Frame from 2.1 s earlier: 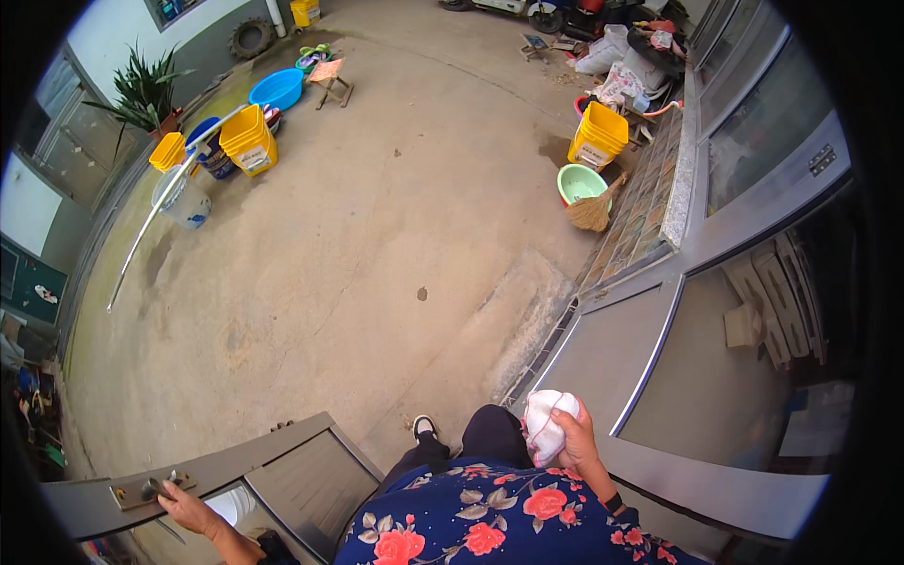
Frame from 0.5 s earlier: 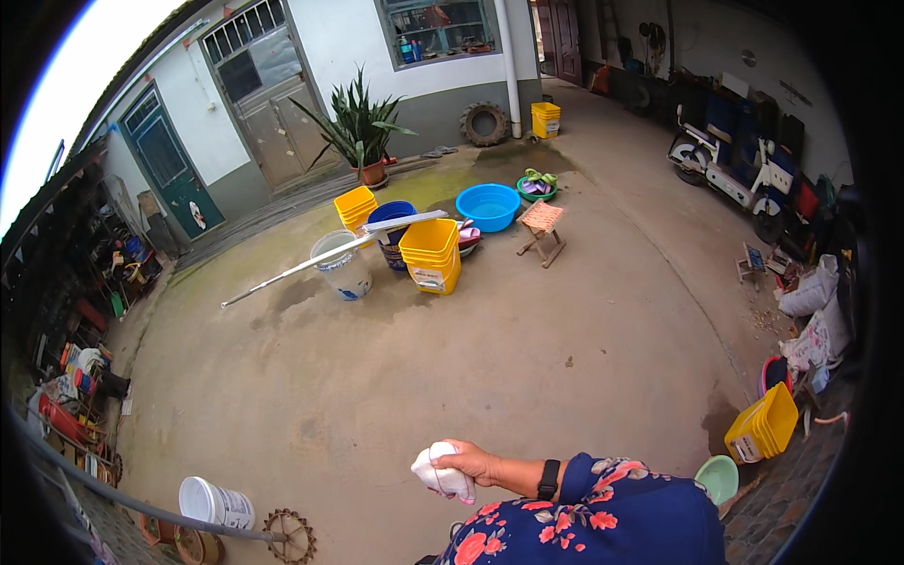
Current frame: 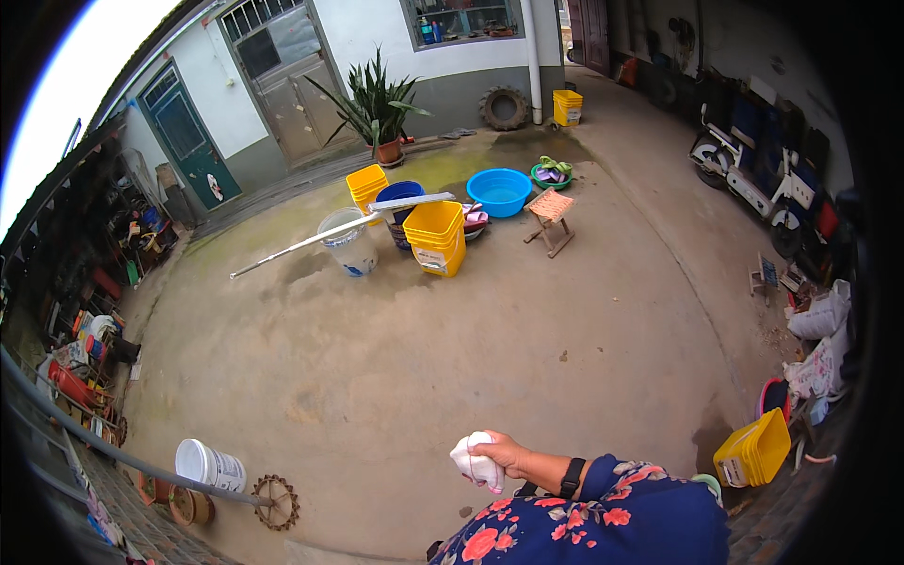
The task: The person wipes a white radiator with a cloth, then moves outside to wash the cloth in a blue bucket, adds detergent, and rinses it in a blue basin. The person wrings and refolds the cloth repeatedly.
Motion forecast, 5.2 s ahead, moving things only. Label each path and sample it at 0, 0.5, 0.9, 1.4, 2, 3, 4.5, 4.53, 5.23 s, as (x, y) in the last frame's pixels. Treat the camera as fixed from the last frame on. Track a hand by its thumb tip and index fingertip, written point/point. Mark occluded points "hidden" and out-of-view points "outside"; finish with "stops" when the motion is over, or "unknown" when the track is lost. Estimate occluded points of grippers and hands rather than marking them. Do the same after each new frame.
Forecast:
white cloth with pink trim: (477, 460) (429, 501) (415, 521) (428, 514) (491, 465) (615, 306) (491, 162) (491, 161) (471, 152)
right hand: (469, 451)/(467, 444) (421, 495)/(417, 488) (406, 513)/(405, 506) (421, 508)/(415, 500) (486, 455)/(481, 446) (622, 292)/(614, 292) (494, 159)/(496, 160) (494, 158)/(496, 158) (493, 150)/(496, 158)

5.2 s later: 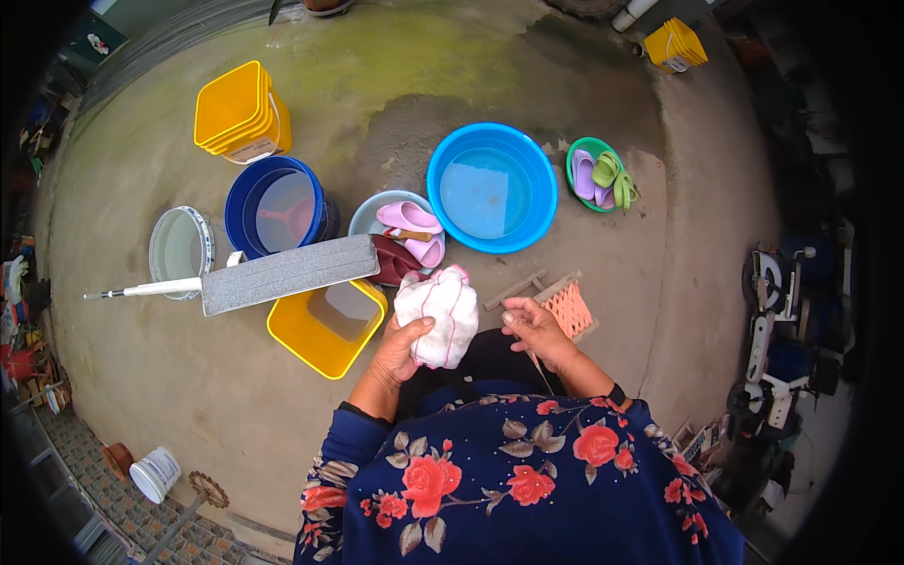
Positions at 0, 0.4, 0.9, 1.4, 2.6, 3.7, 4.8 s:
white cloth with pink trim: (438, 316) (360, 348) (342, 375) (427, 338) (263, 429) (191, 279) (303, 211)
left hand: (430, 325)/(431, 289) (363, 352)/(354, 325) (335, 365)/(328, 354) (382, 337)/(392, 321) (236, 446)/(249, 414) (166, 271)/(177, 264) (289, 209)/(279, 204)
right hand: (505, 319)/(504, 310) (551, 316)/(548, 311) (535, 272)/(530, 263) (565, 236)/(559, 229) (252, 410)/(249, 395) (208, 251)/(215, 244) (317, 203)/(329, 196)

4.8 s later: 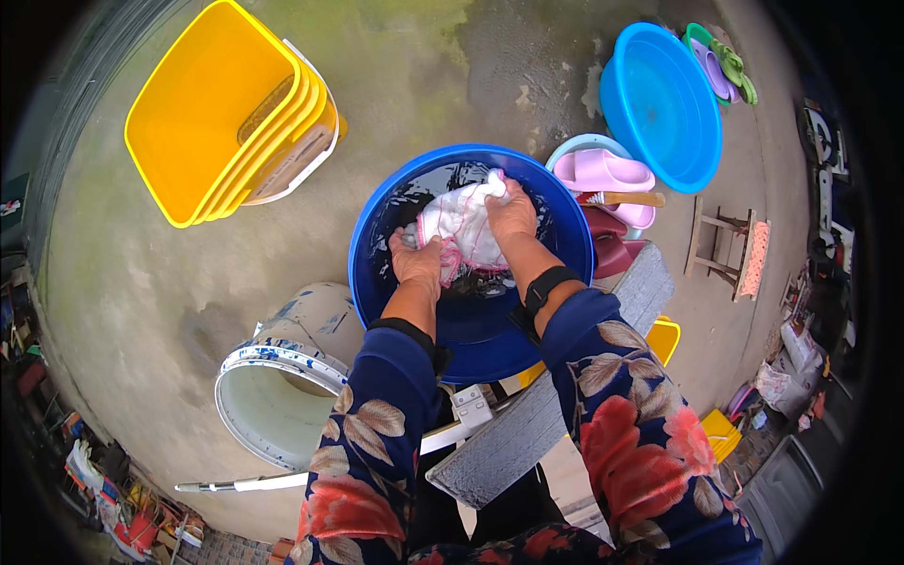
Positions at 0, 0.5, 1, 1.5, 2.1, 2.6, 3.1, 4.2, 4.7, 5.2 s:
white cloth with pink trim: (462, 226) (428, 232) (446, 231) (439, 235) (423, 260) (447, 253) (411, 260) (427, 258) (442, 248) (429, 267)
left hand: (438, 234)/(400, 230) (399, 206)/(437, 206) (402, 230)/(442, 243) (432, 240)/(457, 246) (394, 228)/(438, 236) (414, 235)/(434, 239) (396, 240)/(423, 241) (419, 240)/(442, 244) (400, 243)/(413, 243) (421, 245)/(443, 250)
right hand: (485, 203)/(492, 184) (422, 251)/(431, 245) (464, 188)/(484, 184) (416, 255)/(432, 252) (413, 270)/(418, 253) (457, 200)/(469, 200) (404, 283)/(415, 260) (429, 238)/(441, 237) (455, 226)/(476, 198) (427, 239)/(437, 238)

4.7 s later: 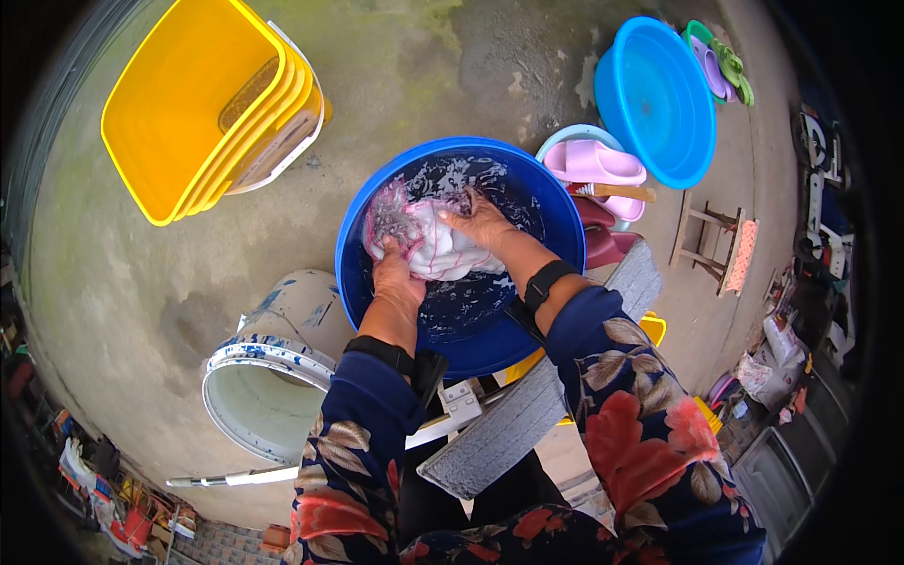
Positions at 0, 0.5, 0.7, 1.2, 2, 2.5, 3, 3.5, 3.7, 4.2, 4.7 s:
white cloth with pink trim: (429, 237) (417, 259) (425, 240) (405, 245) (441, 232) (401, 247) (429, 226) (438, 233) (434, 232) (437, 233) (429, 239)
left hand: (386, 232)/(399, 232) (408, 235)/(431, 240) (391, 231)/(413, 236) (414, 236)/(434, 235) (374, 241)/(393, 237) (394, 236)/(425, 223) (388, 234)/(393, 237) (408, 233)/(428, 227) (387, 237)/(406, 232) (404, 238)/(424, 227) (401, 237)/(411, 237)
right hand: (443, 215)/(464, 187) (415, 231)/(425, 229) (447, 209)/(451, 198) (411, 237)/(414, 225) (467, 191)/(474, 193) (394, 266)/(405, 254) (446, 211)/(460, 194) (450, 190)/(467, 181) (441, 207)/(460, 201) (449, 186)/(468, 183) (428, 249)/(443, 223)

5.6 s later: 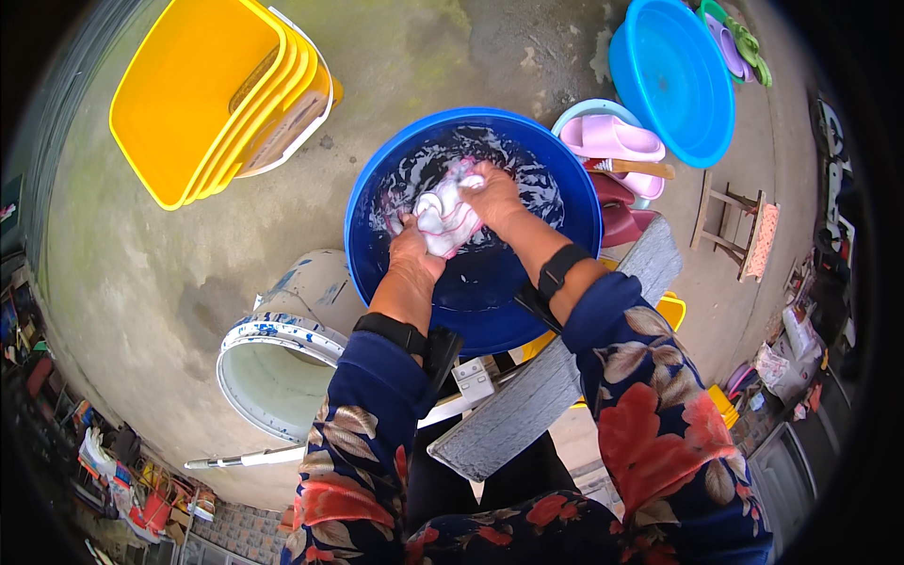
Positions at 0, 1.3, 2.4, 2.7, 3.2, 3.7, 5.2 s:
white cloth with pink trim: (444, 210) (427, 226) (439, 238) (441, 226) (457, 240) (464, 221) (440, 205)
left hand: (405, 212)/(427, 209) (432, 216)/(448, 212) (434, 221)/(452, 219) (406, 220)/(427, 214) (442, 219)/(455, 221) (473, 256)/(477, 263) (407, 199)/(423, 201)
right hand: (452, 194)/(464, 181) (430, 217)/(437, 198) (425, 195)/(432, 181) (439, 196)/(445, 187) (454, 179)/(466, 188) (454, 182)/(452, 180) (471, 179)/(487, 162)

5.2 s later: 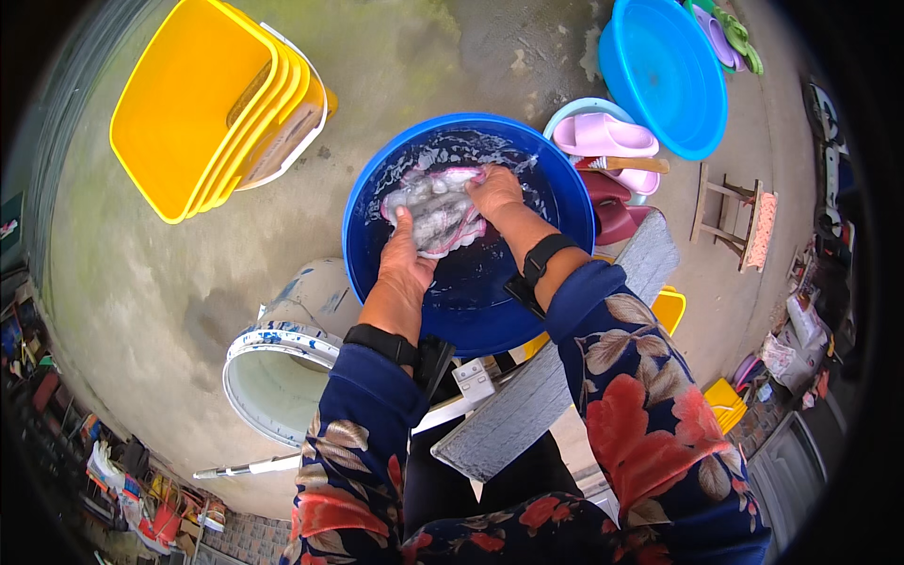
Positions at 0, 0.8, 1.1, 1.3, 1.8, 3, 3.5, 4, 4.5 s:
white cloth with pink trim: (436, 210) (416, 213) (419, 203) (417, 203) (428, 213) (431, 263) (388, 307) (339, 315) outside
left hand: (403, 206)/(420, 207) (410, 213)/(421, 205) (427, 222)/(432, 218) (430, 222)/(432, 217) (405, 207)/(425, 209) (344, 240)/(384, 224) (310, 268)/(391, 247) (255, 241)/(344, 196) outside/(584, 471)
right hand: (465, 183)/(481, 166) (416, 237)/(429, 224) (418, 203)/(434, 196) (429, 203)/(443, 194) (421, 225)/(423, 204) (501, 191)/(470, 198) (386, 294)/(439, 212) (350, 368)/(385, 249) outside/(650, 499)

